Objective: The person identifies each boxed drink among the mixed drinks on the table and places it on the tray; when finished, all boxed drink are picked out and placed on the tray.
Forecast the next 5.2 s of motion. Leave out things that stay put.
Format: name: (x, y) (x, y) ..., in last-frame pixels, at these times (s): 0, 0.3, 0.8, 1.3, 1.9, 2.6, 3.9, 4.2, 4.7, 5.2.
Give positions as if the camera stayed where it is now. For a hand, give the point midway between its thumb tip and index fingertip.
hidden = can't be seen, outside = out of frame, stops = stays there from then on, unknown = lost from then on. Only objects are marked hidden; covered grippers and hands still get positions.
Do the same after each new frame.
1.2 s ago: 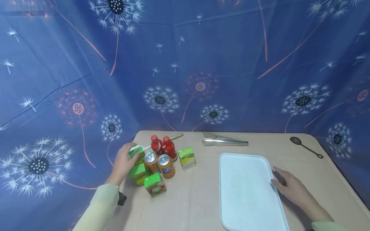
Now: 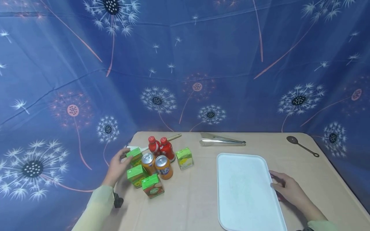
green drink carton with yellow flowers: (135, 157) (135, 156) (135, 156) (135, 156) (134, 156) (133, 154) (134, 148) (134, 146) (142, 146) (151, 147)
left hand: (133, 153) (133, 154) (133, 155) (133, 156) (131, 155) (128, 152) (128, 143) (129, 141) (137, 141) (147, 141)

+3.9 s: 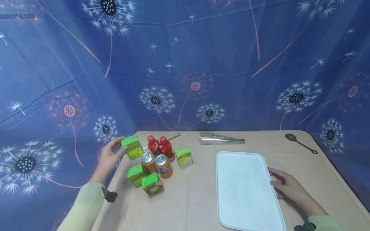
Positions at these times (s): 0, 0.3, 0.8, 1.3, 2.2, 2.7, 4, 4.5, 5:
green drink carton with yellow flowers: (132, 147) (133, 145) (141, 145) (150, 146) (167, 142) (176, 141) (205, 142) (217, 145) (229, 149)
left hand: (127, 142) (127, 141) (136, 140) (146, 140) (164, 136) (173, 134) (204, 136) (217, 140) (230, 143)

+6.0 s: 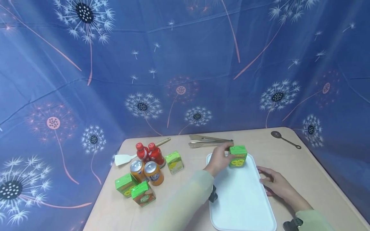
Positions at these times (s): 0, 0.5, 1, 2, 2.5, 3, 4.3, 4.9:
left hand: (239, 150) (243, 152) (244, 153) (239, 154) (225, 152) (211, 152) (166, 160) (143, 166)

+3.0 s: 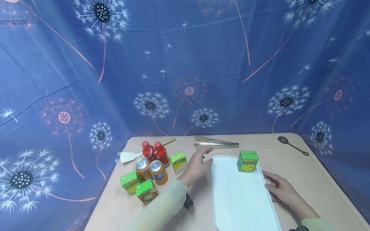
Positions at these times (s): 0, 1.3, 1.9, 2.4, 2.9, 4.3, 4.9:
left hand: (217, 154) (172, 159) (149, 164) (139, 169) (132, 174) (129, 181) (128, 181)

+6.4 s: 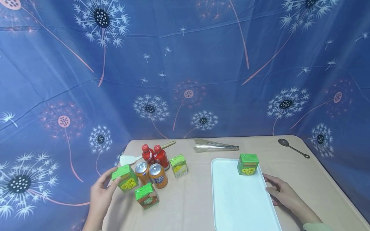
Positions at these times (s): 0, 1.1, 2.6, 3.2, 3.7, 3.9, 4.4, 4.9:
green drink carton with yellow flowers: (125, 178) (136, 169) (169, 165) (187, 168) (207, 171) (216, 173) (236, 181) (246, 184)
left hand: (120, 173) (131, 163) (167, 160) (187, 163) (209, 165) (218, 167) (240, 175) (250, 178)

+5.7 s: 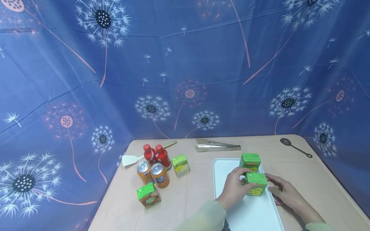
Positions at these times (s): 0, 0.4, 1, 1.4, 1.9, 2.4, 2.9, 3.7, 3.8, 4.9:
left hand: (259, 179) (260, 180) (260, 178) (247, 174) (217, 164) (196, 162) (179, 169) (151, 180) (150, 182) (148, 191)

